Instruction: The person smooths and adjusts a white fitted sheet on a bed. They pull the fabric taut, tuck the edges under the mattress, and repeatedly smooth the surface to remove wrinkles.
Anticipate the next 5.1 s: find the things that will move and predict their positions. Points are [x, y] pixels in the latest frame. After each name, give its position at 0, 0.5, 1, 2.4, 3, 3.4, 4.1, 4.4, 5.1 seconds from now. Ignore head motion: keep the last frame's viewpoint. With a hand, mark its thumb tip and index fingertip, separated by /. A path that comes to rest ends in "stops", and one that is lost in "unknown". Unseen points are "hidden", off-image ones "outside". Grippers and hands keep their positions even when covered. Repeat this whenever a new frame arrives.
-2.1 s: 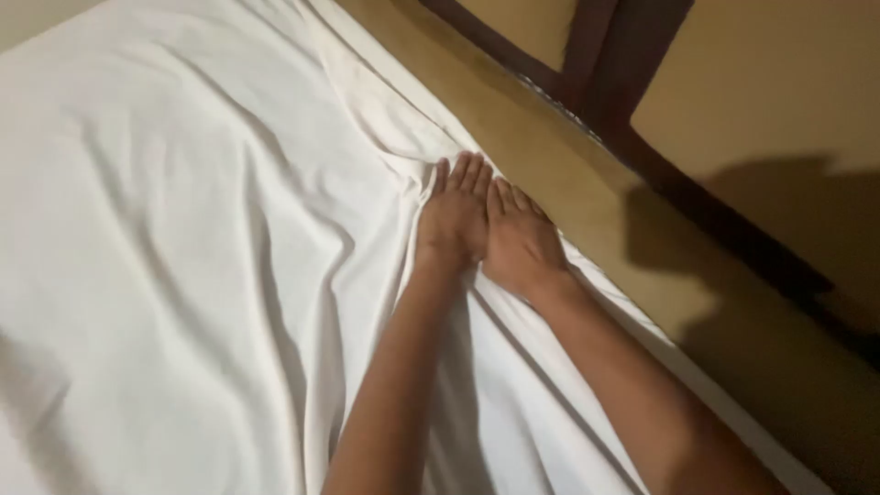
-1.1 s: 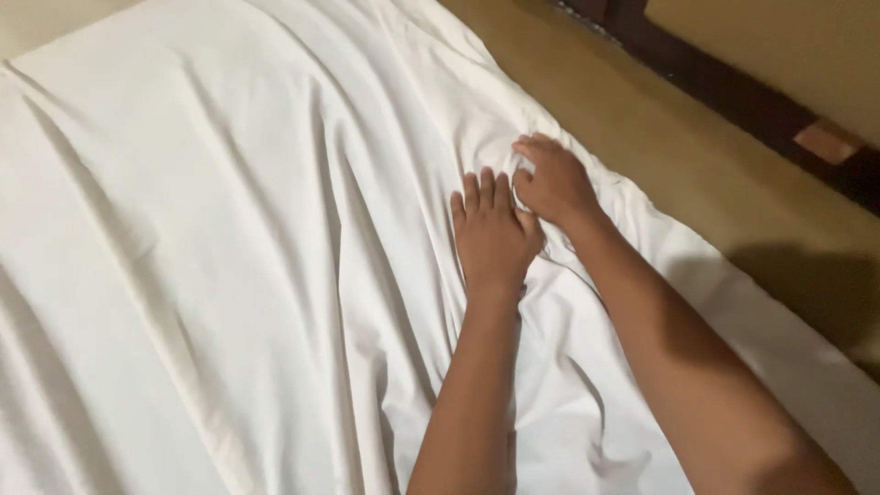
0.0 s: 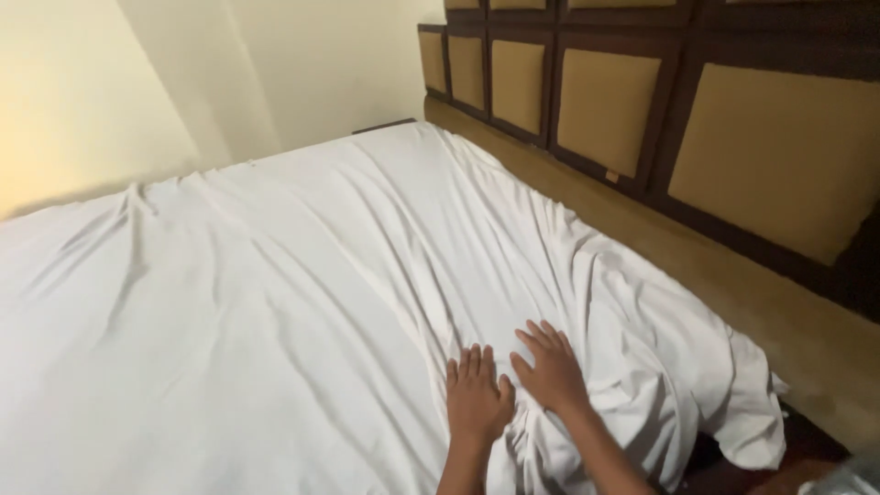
white bed sheet: [303, 316] [288, 325] [295, 332] [394, 289] [389, 288] [387, 289] [436, 286] [444, 279] [442, 292]
left hand: [501, 378]/[480, 350] [507, 406]/[498, 376] [445, 435]/[445, 420] [720, 375]/[678, 326] [731, 390]/[724, 363] [780, 424]/[782, 396] [722, 358]/[708, 316] [741, 338]/[711, 316] [687, 326]/[661, 288]
right hand: [513, 357]/[520, 331] [509, 383]/[497, 370] [455, 420]/[451, 404] [727, 345]/[742, 331] [749, 373]/[745, 382] [783, 407]/[784, 415] [732, 393]/[763, 369] [747, 349]/[766, 371] [694, 339]/[723, 306]

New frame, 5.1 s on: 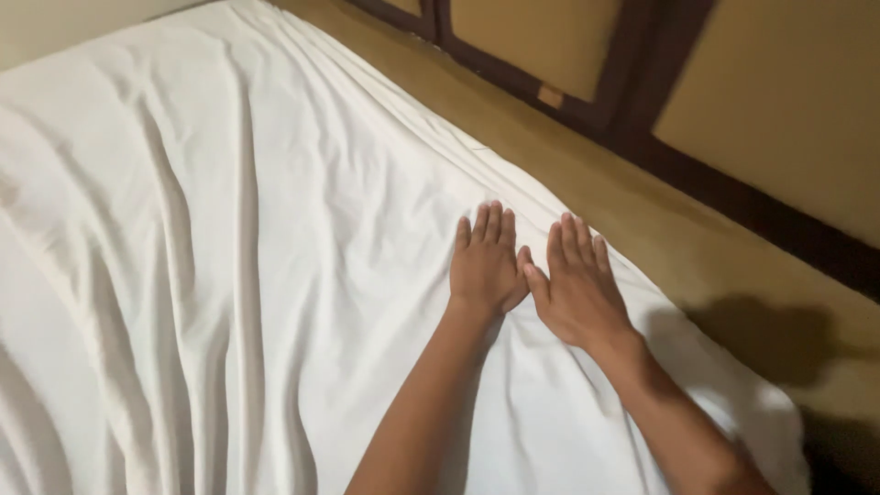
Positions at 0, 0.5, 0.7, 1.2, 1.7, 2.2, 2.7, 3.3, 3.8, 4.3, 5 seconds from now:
white bed sheet: [234, 261] [266, 285] [269, 285] [257, 261] [209, 236] [117, 273] outside outside outside outside outside
left hand: [526, 250]/[503, 209] [522, 293]/[510, 244] [522, 287]/[516, 252] [523, 257]/[517, 215] [553, 249]/[548, 215] [521, 318]/[507, 266] [343, 364]/[312, 325] [224, 411]/[186, 397] [218, 451]/[161, 439] [119, 397]/[52, 394] [77, 425]/[87, 410]
right hand: [530, 267]/[560, 224] [521, 305]/[535, 274] [522, 290]/[531, 273] [514, 264]/[526, 233] [539, 247]/[567, 235] [538, 271]/[571, 245] [341, 339]/[373, 292] [256, 404]/[262, 370] [223, 460]/[244, 398] [130, 421]/[171, 341] [135, 408]/[137, 383]

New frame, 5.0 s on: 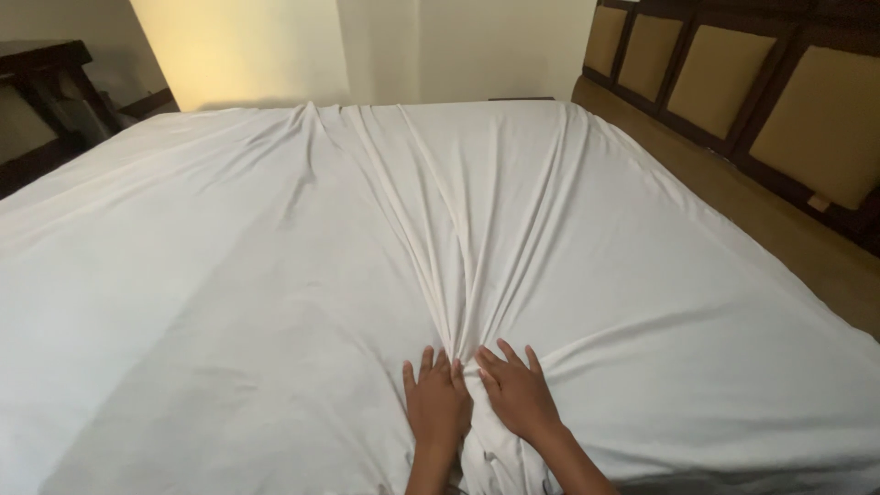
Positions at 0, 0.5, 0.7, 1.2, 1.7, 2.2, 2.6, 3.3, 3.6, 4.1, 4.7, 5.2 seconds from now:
white bed sheet: [413, 261] [414, 265] [409, 263] [410, 266] [398, 264] [388, 259] [350, 266] [317, 281] [304, 277] [311, 289] [329, 282] [385, 270]
left hand: [456, 363]/[448, 357] [429, 364]/[424, 355] [364, 391]/[361, 363] [401, 400]/[379, 365] [425, 409]/[404, 382] [404, 411]/[400, 382] [362, 422]/[346, 395] [251, 442]/[217, 424] [245, 441]/[235, 417] [125, 485]/[122, 444] [190, 464]/[146, 461] [482, 460]/[452, 417]
right hand: [483, 373]/[479, 357] [480, 368]/[482, 353] [418, 413]/[443, 367] [451, 449]/[451, 398] [525, 419]/[539, 378] [477, 418]/[478, 394] [382, 440]/[396, 390] [268, 436]/[320, 366] [268, 437]/[309, 367] [246, 436]/[278, 377] [261, 448]/[256, 434] [517, 480]/[505, 422]

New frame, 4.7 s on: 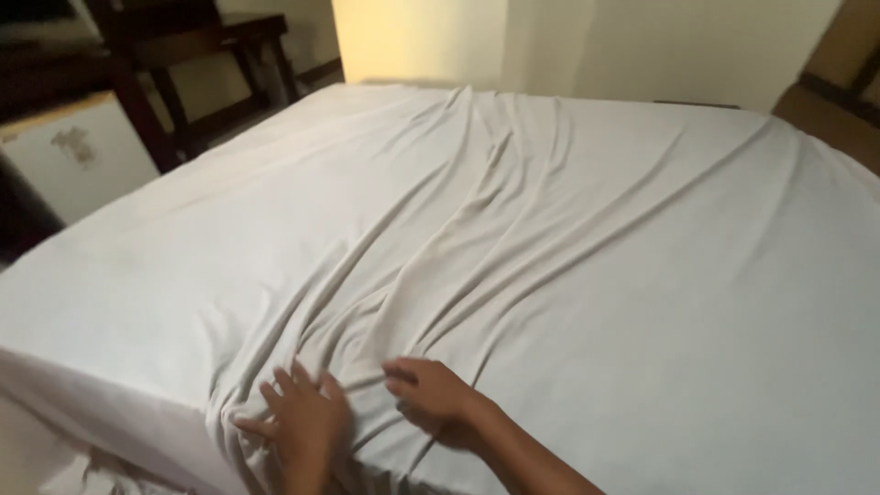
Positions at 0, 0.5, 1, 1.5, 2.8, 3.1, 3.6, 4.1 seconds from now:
white bed sheet: [454, 254] [512, 258] [532, 258] [515, 231] stops
left hand: [326, 375]/[295, 360] [580, 476]/[559, 423] [564, 446]/[540, 401] [568, 428]/[555, 420] [522, 108]/[488, 87] [408, 90]/[373, 81] [250, 65]/[242, 52] outside
right hand: [387, 384]/[382, 370] outside/[619, 450] [636, 473]/[658, 421] [686, 426]/[679, 410] outside outside outside outside

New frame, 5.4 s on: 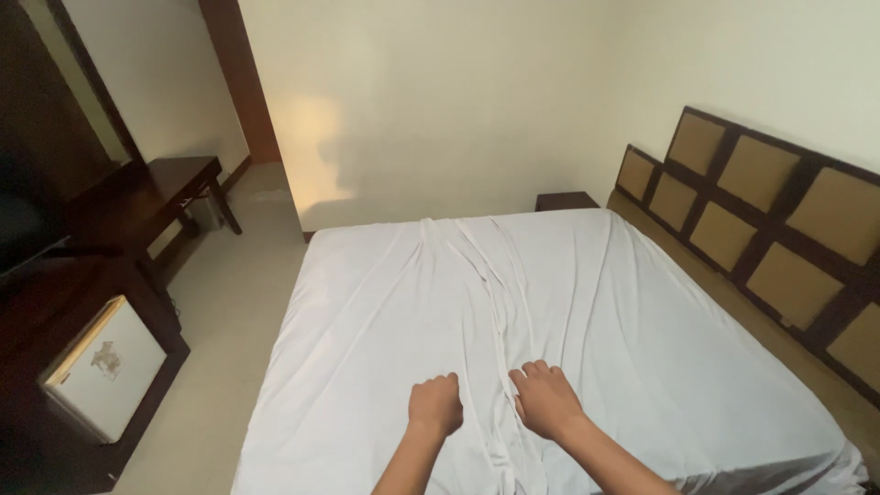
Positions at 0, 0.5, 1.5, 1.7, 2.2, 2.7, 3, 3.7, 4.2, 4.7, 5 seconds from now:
left hand: [447, 401]/[448, 390] [456, 471]/[449, 459] [322, 483]/[320, 472] [314, 481]/[310, 471] [314, 444]/[315, 432] [311, 434]/[316, 423] [292, 448]/[296, 439] [245, 470]/[254, 457] [241, 435]/[250, 425] [233, 376]/[239, 371] [237, 374]/[247, 366]
right hand: [519, 399]/[517, 379] [525, 455]/[527, 409] outside/[392, 481] outside/[365, 466] [366, 449]/[379, 417] [348, 460]/[366, 434] [308, 493]/[329, 473] outside [246, 485]/[266, 472] [221, 414]/[244, 388] [232, 401]/[255, 374]

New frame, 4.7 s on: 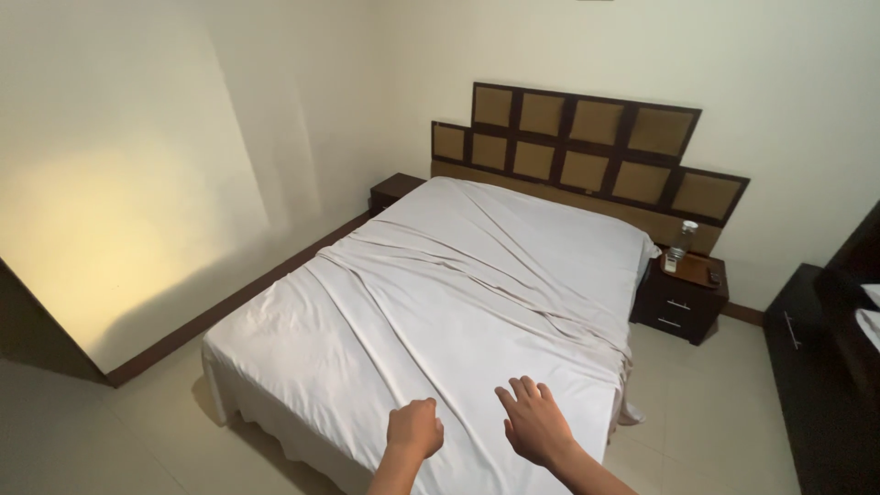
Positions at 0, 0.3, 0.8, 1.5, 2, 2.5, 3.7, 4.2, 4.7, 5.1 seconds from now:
left hand: [436, 422]/[428, 418] [436, 417]/[428, 408] [433, 384]/[427, 379] [407, 345]/[403, 343] [381, 326]/[379, 328] [377, 316]/[381, 311] [326, 314]/[326, 315] [298, 301]/[307, 300] [286, 310]/[294, 310] [283, 309]/[294, 309]
right hand: [508, 422]/[502, 388] [497, 411]/[491, 375] [493, 380]/[489, 350] [435, 344]/[441, 319] [419, 315]/[422, 294] [398, 307]/[405, 289] [355, 317]/[366, 303] [314, 303]/[328, 292] [290, 315]/[306, 306] [287, 305]/[305, 295]

